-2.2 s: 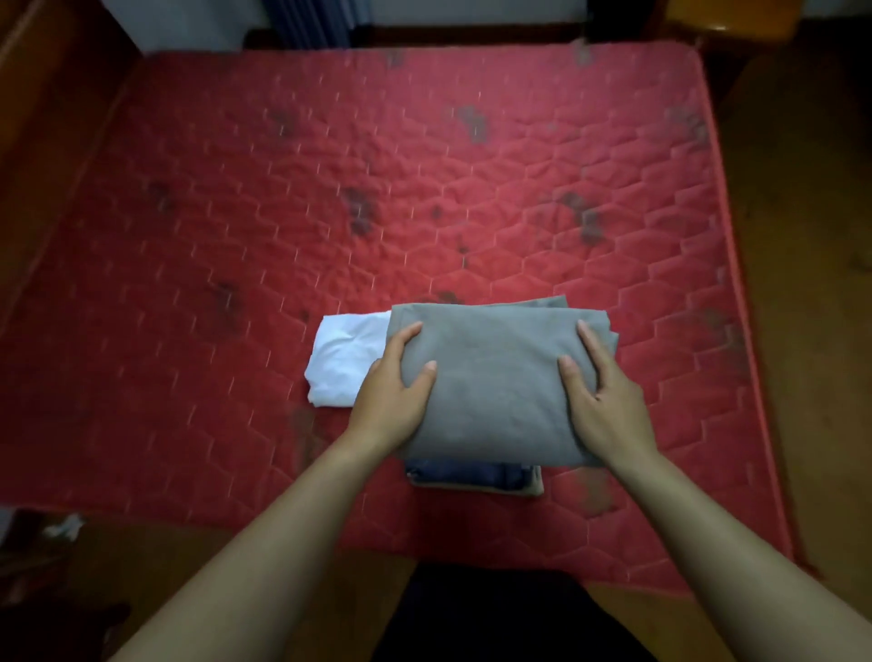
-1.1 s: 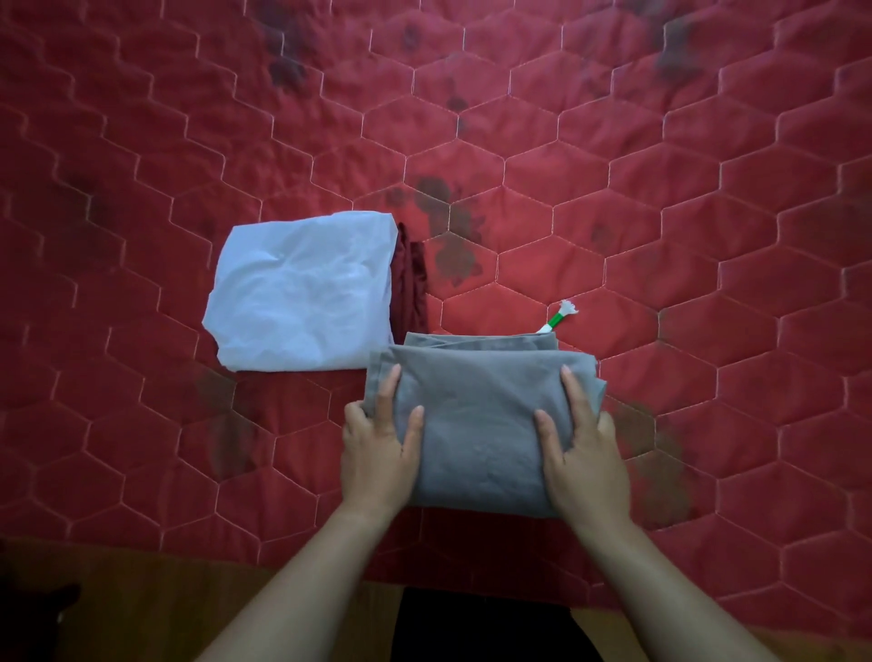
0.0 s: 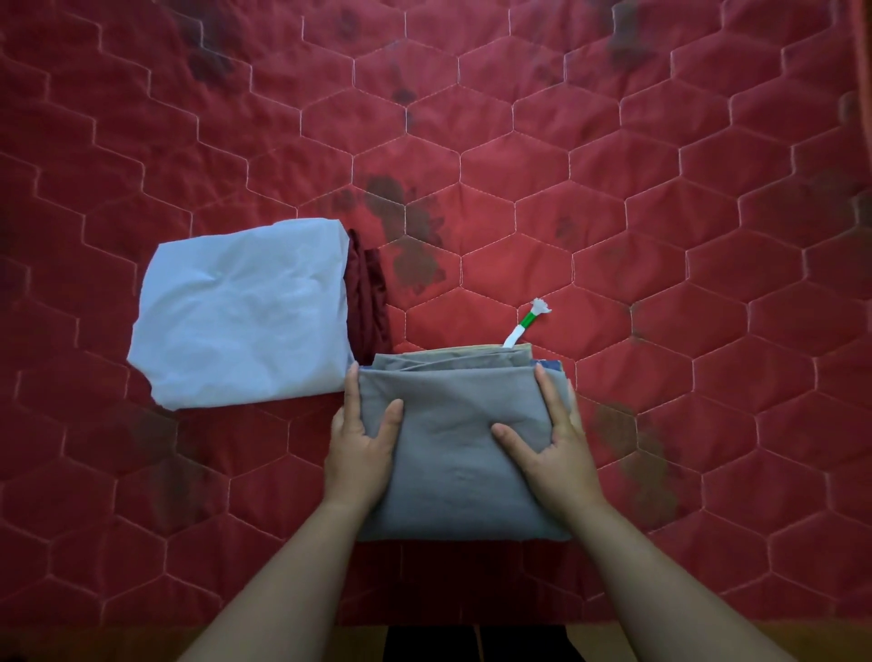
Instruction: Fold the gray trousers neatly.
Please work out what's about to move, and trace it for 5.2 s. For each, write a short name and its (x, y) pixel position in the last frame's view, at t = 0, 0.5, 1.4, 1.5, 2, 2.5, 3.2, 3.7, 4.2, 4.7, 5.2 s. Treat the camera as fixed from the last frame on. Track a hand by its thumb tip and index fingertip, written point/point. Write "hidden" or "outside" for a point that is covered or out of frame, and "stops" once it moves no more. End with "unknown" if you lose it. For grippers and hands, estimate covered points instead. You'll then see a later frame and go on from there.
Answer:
folded gray trousers: (459, 448) (441, 433) (475, 521) (491, 590) hidden hidden hidden hidden outside outside outside
stack of folded blue and beige trousers: (545, 363) (511, 347) (574, 504) (649, 620) hidden hidden hidden hidden hidden hidden hidden
left hand: (397, 401)/(352, 358) (402, 392)/(358, 353) (400, 419)/(347, 395) (396, 448)/(338, 415) unknown
right hand: (494, 429)/(537, 361) (493, 415)/(535, 357) (515, 437)/(538, 371) (525, 460)/(552, 385) unknown

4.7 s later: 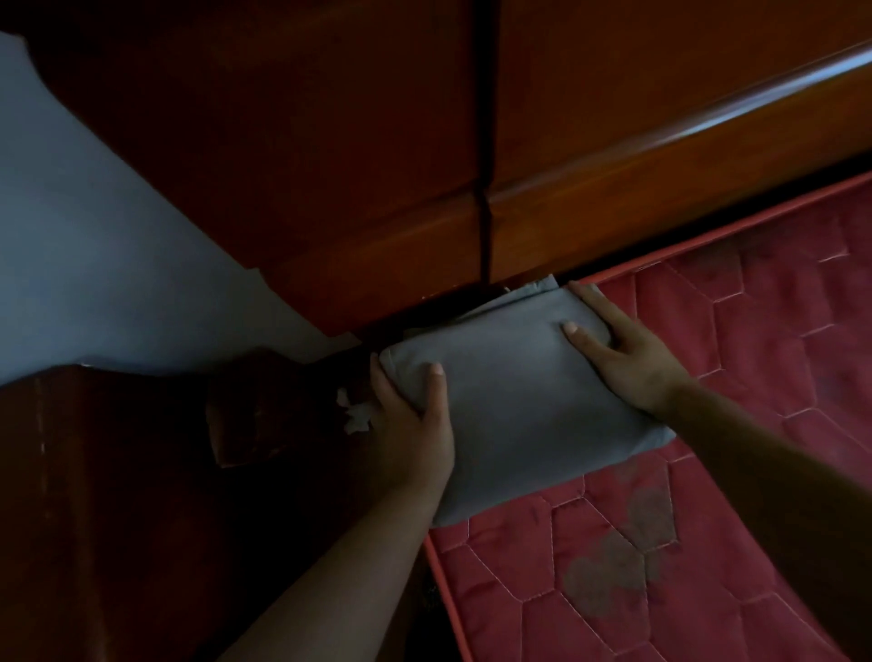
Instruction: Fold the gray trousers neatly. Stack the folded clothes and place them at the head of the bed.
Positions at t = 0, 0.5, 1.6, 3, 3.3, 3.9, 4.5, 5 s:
folded gray trousers: (515, 399) (514, 386) (518, 334) stops
left hand: (436, 366)/(378, 352) (496, 433)/(465, 372) outside outside outside outside unknown
right hand: (566, 319)/(570, 276) (551, 381)/(559, 330) outside outside outside outside unknown

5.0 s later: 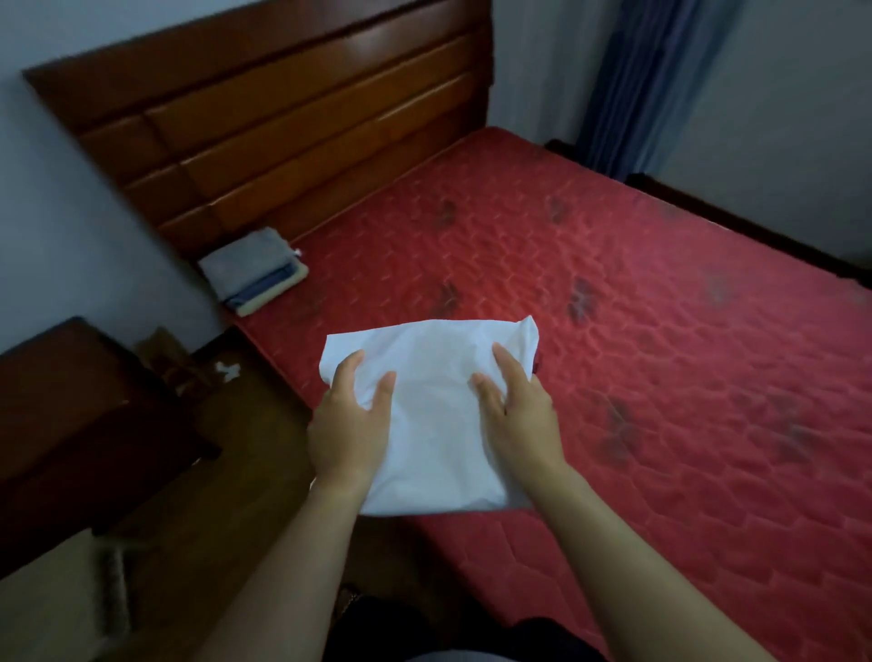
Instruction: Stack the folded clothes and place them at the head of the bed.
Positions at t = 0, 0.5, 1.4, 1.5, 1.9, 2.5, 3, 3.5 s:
stack of folded white and maroon clothes: (432, 415) (34, 398) (103, 204) (108, 196) (157, 200) (226, 221) (232, 233) (245, 243)
left hand: (389, 370)/(361, 348) outside (79, 199)/(64, 200) (87, 192)/(72, 192) (144, 197)/(137, 199) (213, 231)/(205, 233) (222, 249)/(209, 241) (244, 253)/(242, 247)
right hand: (479, 374)/(495, 342) (104, 340)/(129, 305) (145, 188)/(162, 179) (147, 181)/(164, 171) (193, 193)/(211, 187) (245, 213)/(251, 206) (256, 225)/(264, 213) (256, 230)/(261, 227)

